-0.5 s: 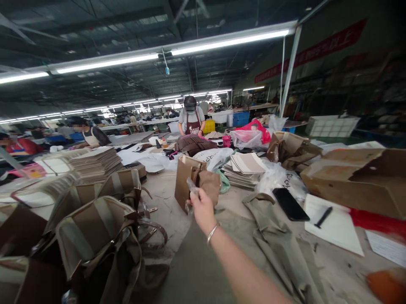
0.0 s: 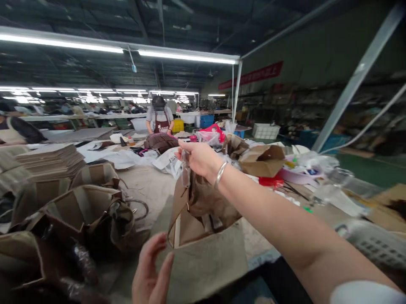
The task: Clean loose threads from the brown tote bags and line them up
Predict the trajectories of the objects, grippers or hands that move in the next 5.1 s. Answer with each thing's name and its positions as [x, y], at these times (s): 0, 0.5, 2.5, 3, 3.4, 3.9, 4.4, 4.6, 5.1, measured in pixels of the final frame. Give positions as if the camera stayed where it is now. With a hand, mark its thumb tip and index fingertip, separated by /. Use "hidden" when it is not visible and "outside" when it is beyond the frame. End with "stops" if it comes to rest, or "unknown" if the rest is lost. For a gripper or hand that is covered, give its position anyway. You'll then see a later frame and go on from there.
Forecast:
brown tote bag: [202, 205] [214, 255] [211, 217] [202, 236] [202, 253] [199, 251] [199, 255] [199, 251] [200, 249]
left hand: [174, 251]/[161, 228] [184, 206]/[186, 206] [148, 187]/[155, 193] [163, 250]/[160, 232] [178, 245]/[173, 221] [178, 238]/[174, 225] [176, 235]/[178, 230] stops
right hand: [179, 141]/[183, 143] [242, 198]/[237, 195] unknown

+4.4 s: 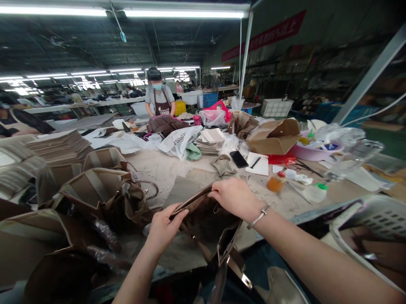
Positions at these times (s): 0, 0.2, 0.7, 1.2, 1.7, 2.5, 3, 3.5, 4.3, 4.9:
brown tote bag: [209, 228] [209, 224] [210, 223] [211, 222] [210, 223] [211, 226] [213, 221] [216, 220] stops
left hand: [185, 211]/[187, 207] [185, 211]/[187, 207] [185, 211]/[187, 208] [185, 210]/[187, 207] [183, 212]/[183, 210] [203, 189]/[197, 196] [203, 190]/[205, 184] [219, 186]/[211, 190] [219, 187]/[217, 182] [218, 182]/[216, 186]
right hand: [211, 193]/[218, 196] [211, 190]/[218, 193] [211, 188]/[217, 190] [210, 187]/[213, 185] [210, 187]/[215, 187] [210, 207]/[222, 200] [230, 182]/[233, 187] [237, 185]/[238, 189] stops

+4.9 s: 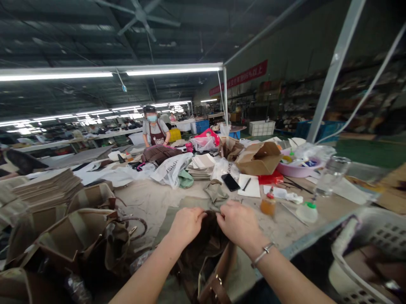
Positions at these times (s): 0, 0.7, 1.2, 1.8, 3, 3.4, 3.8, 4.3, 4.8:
brown tote bag: [204, 258] [204, 242] [205, 250] [208, 258] [209, 272] [210, 268] [207, 261] stops
left hand: [205, 215]/[204, 219] [206, 215]/[206, 218] [205, 212]/[205, 219] [206, 211]/[202, 217] [188, 238]/[200, 223] [214, 235]/[212, 230] [208, 222]/[206, 224] [208, 217]/[204, 220] [207, 218]/[202, 221]
right hand: [222, 214]/[225, 219] [222, 215]/[224, 222] [223, 222]/[228, 203] outside/[202, 281] [233, 232]/[228, 232] [233, 231]/[225, 226] [222, 231]/[219, 223] [221, 224]/[217, 227] [215, 224]/[218, 228]

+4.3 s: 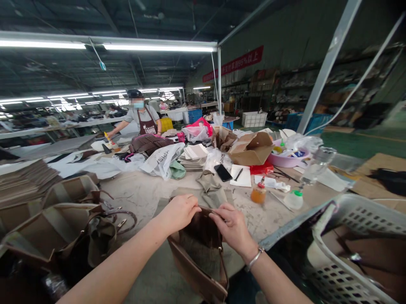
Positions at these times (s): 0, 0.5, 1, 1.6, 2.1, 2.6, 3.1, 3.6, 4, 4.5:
brown tote bag: [199, 252] [197, 251] [196, 252] [196, 255] [197, 255] [202, 246] [207, 251] [205, 251] [207, 249] [206, 244]
left hand: [200, 207]/[195, 211] [198, 208]/[193, 211] [194, 212]/[189, 214] [193, 207]/[188, 210] [193, 206]/[188, 209] [187, 222]/[189, 190] [192, 216]/[194, 201] [195, 202]/[196, 201] [193, 199]/[191, 201] [194, 197]/[192, 198]
right hand: [213, 214]/[209, 217] [207, 214]/[210, 217] [213, 214]/[215, 221] [214, 217]/[216, 227] [210, 221]/[217, 227] [206, 211]/[212, 216] [223, 222]/[227, 229] [221, 220]/[227, 229] [223, 216]/[229, 225] [213, 218]/[220, 210]

